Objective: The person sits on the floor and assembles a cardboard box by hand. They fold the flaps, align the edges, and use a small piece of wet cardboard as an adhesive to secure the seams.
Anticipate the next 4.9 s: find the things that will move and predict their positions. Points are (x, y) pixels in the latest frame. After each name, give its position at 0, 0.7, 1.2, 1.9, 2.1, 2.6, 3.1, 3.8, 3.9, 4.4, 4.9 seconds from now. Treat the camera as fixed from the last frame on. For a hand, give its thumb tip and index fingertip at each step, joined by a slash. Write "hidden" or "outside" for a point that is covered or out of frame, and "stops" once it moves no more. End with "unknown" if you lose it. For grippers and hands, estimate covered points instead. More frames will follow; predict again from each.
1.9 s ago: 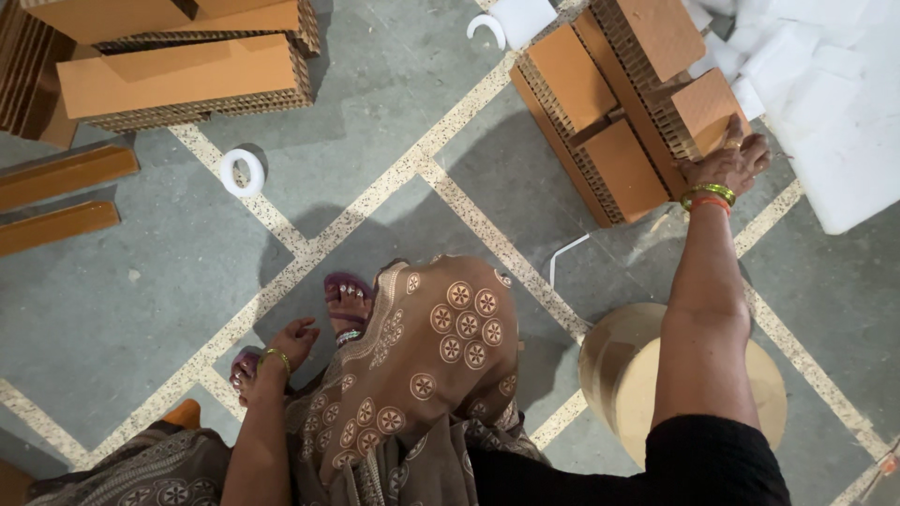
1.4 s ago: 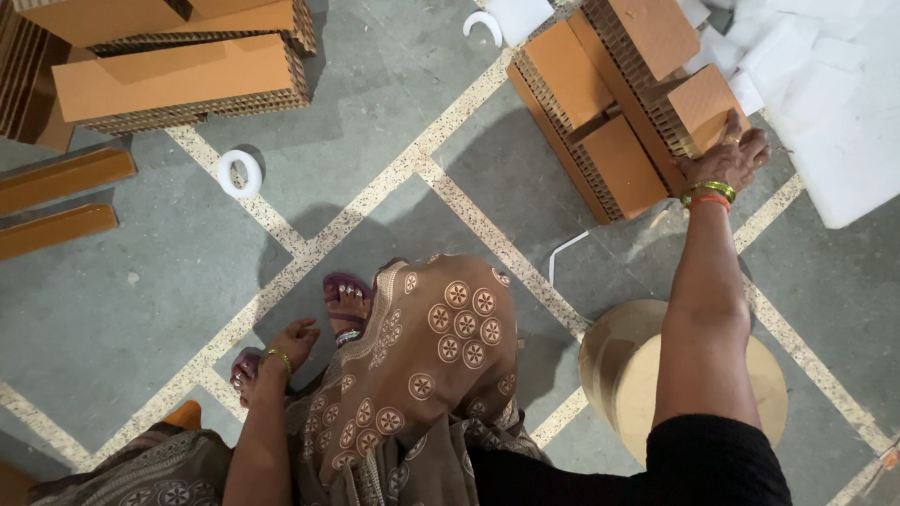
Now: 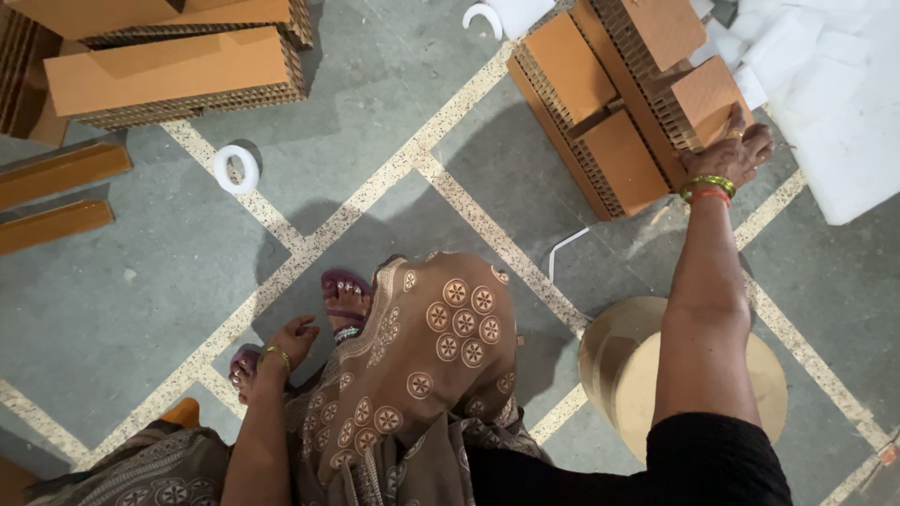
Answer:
notched honeycomb cardboard block: hidden hidden outside outside outside outside outside (86, 493) (95, 481) (192, 352) (227, 318)
left hand: (317, 329)/(311, 317) (317, 323)/(309, 311) (267, 267)/(233, 240) (57, 342)/(43, 318) (136, 390)/(85, 404) (193, 485)/outside (208, 481)/outside (189, 447)/(148, 480) (196, 444)/(147, 470) (226, 379)/(184, 341) (134, 402)/(84, 386)
right hand: (673, 158)/(740, 109) (683, 132)/(759, 94) (504, 248)/(528, 226) (510, 127)/(509, 93) (385, 141)/(369, 119) (364, 183)/(357, 154) (393, 159)/(407, 116) (410, 162)/(416, 128) (417, 165)/(421, 132) (440, 188)/(431, 160) (404, 309)/(385, 292)

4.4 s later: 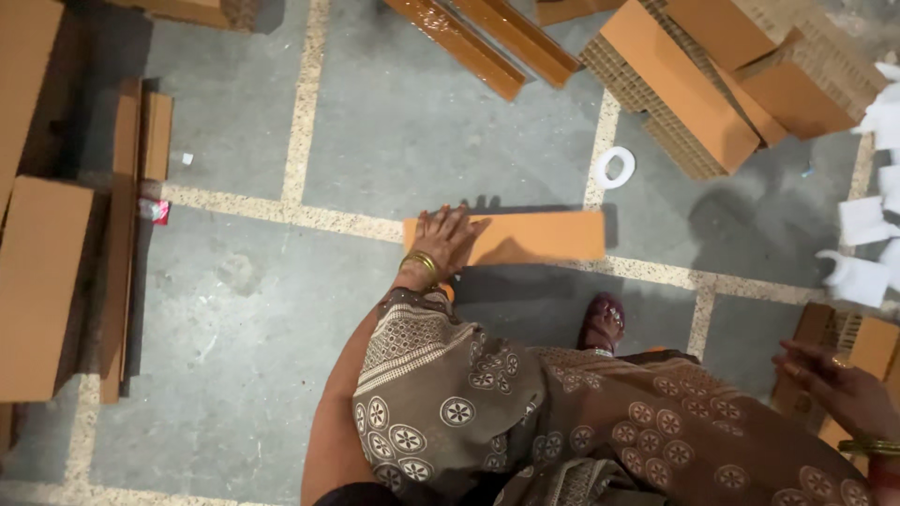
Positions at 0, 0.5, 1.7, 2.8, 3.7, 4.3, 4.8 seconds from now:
notched honeycomb cardboard block: (506, 239) (535, 244) stops
notched honeycomb cardboard block with edge strip: (183, 10) (183, 10) (183, 10) outside (710, 156) (806, 189) (650, 182)
left hand: (451, 265)/(478, 216) (369, 192)/(362, 141) (308, 120)/(287, 99) (275, 56)/(283, 16) (543, 238)/(574, 139) (659, 256)/(612, 58) (480, 190)/(471, 107)
right hand: (796, 368)/(788, 344) (701, 401)/(689, 374) unknown

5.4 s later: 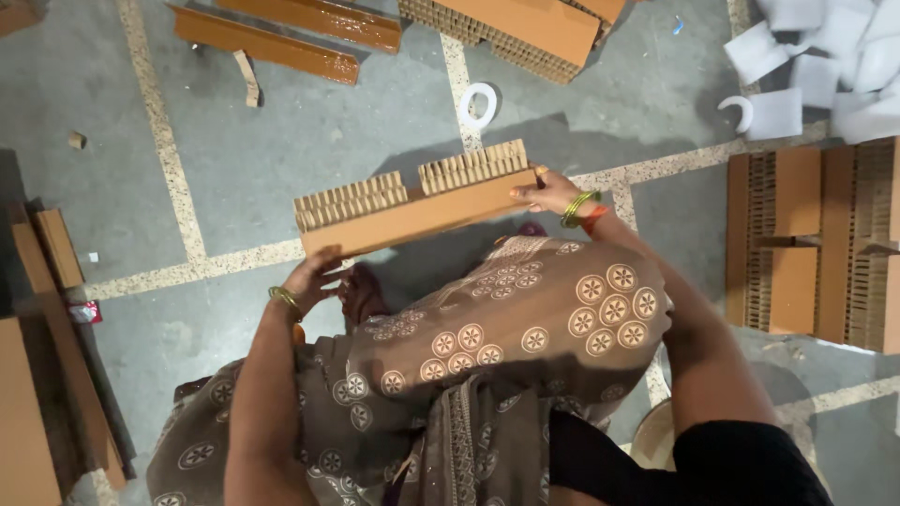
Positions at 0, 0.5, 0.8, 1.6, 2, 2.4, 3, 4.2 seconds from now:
notched honeycomb cardboard block with edge strip: (418, 205) (403, 219) stops
left hand: (332, 252)/(341, 246) (317, 203)/(282, 187) (410, 191)/(398, 153) (406, 200)/(399, 175) (320, 219)/(314, 202) (324, 215)/(321, 202) (322, 219)/(320, 211) (322, 217)/(321, 212)
right hand: (516, 191)/(518, 165) (499, 155)/(501, 114) (414, 187)/(403, 148) (416, 187)/(415, 156) (476, 165)/(475, 133) (475, 166)/(472, 140) (478, 169)/(476, 147) (470, 168)/(469, 143)

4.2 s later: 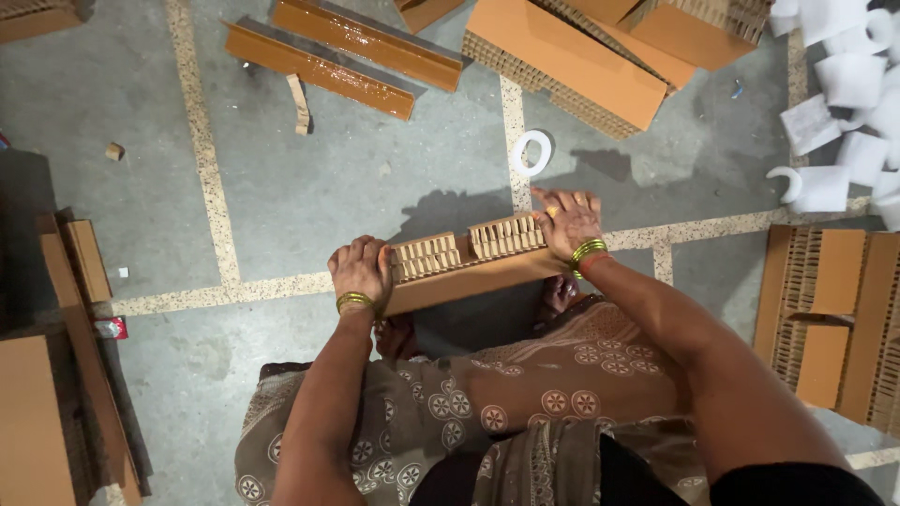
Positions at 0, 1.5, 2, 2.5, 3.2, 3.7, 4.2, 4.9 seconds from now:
left hand: (385, 250)/(381, 243) (385, 243)/(381, 242) (392, 248)/(383, 232) (449, 263)/(439, 236) (427, 248)/(414, 220) (374, 232)/(367, 214) (386, 235)/(378, 216) (450, 253)/(437, 227)
right hand: (535, 214)/(533, 189) (511, 224)/(507, 194) (510, 226)/(508, 197) (456, 256)/(440, 224) (464, 244)/(457, 209) (512, 207)/(517, 183) (504, 205)/(509, 178) (446, 248)/(432, 220)

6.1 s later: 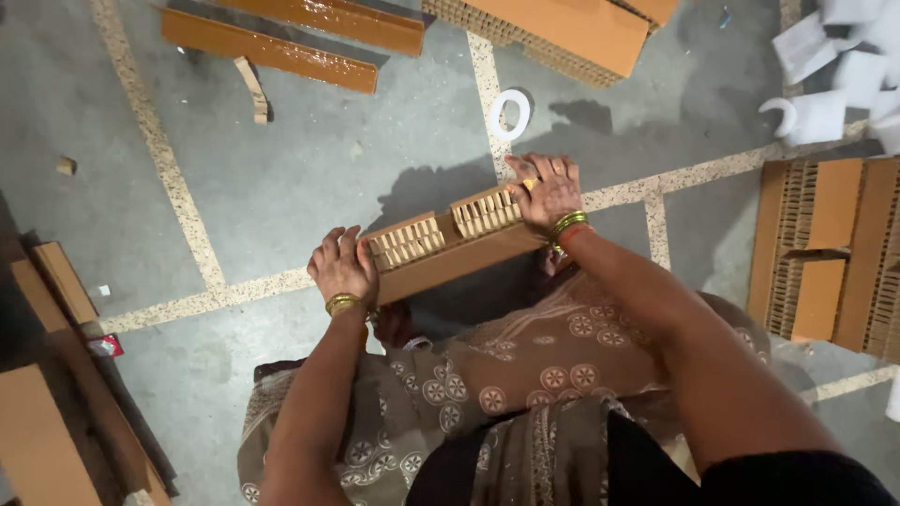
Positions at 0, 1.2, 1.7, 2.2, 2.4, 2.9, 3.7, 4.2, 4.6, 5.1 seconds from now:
left hand: (362, 244)/(357, 228) (435, 252)/(423, 221) (359, 256)/(353, 238) (365, 248)/(357, 229) (390, 242)/(380, 222) (447, 245)/(431, 224) (369, 243)/(362, 226) (374, 241)/(367, 229) (429, 255)/(415, 229) (435, 251)/(420, 220)
right hand: (510, 188)/(510, 158) (439, 241)/(427, 212) (517, 203)/(520, 174) (508, 194)/(513, 165) (471, 211)/(471, 180) (443, 245)/(424, 213) (505, 192)/(500, 164) (503, 195)/(501, 167) (436, 253)/(428, 221) (432, 244)/(424, 216)

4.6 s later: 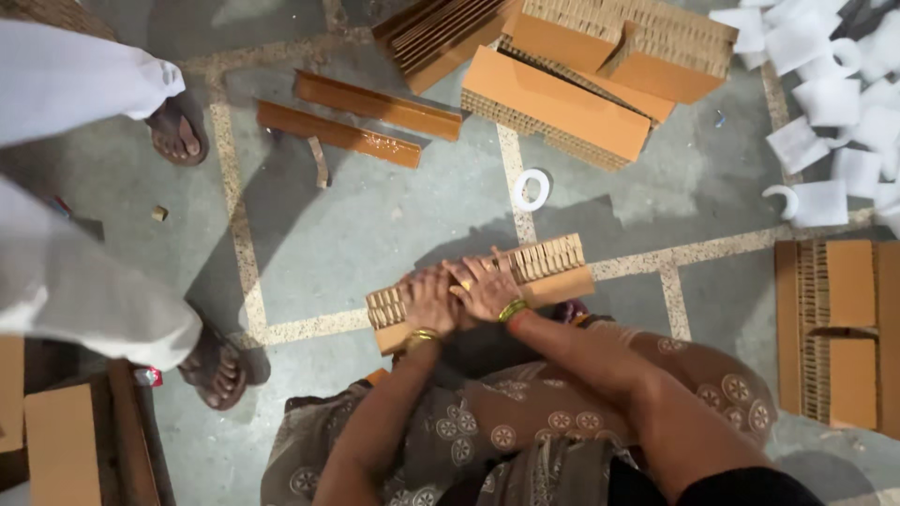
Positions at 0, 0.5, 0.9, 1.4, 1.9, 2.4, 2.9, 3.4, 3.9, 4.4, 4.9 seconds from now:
left hand: (450, 291)/(438, 267) (455, 288)/(443, 259) (395, 266)/(376, 252) (375, 276)/(367, 264) (375, 273)/(368, 264) (376, 270)/(371, 262) (373, 265)/(369, 255) (369, 266)/(366, 255) (402, 265)/(392, 247) (519, 268)/(510, 242) (503, 261)/(492, 237)
right hand: (457, 289)/(450, 260) (454, 280)/(448, 255) (497, 240)/(500, 220) (525, 226)/(527, 203) (523, 225)/(525, 203) (472, 244)/(470, 214) (391, 276)/(386, 242) (455, 257)/(446, 228) (544, 213)/(549, 184) (540, 231)/(542, 201) (543, 230)/(544, 199)

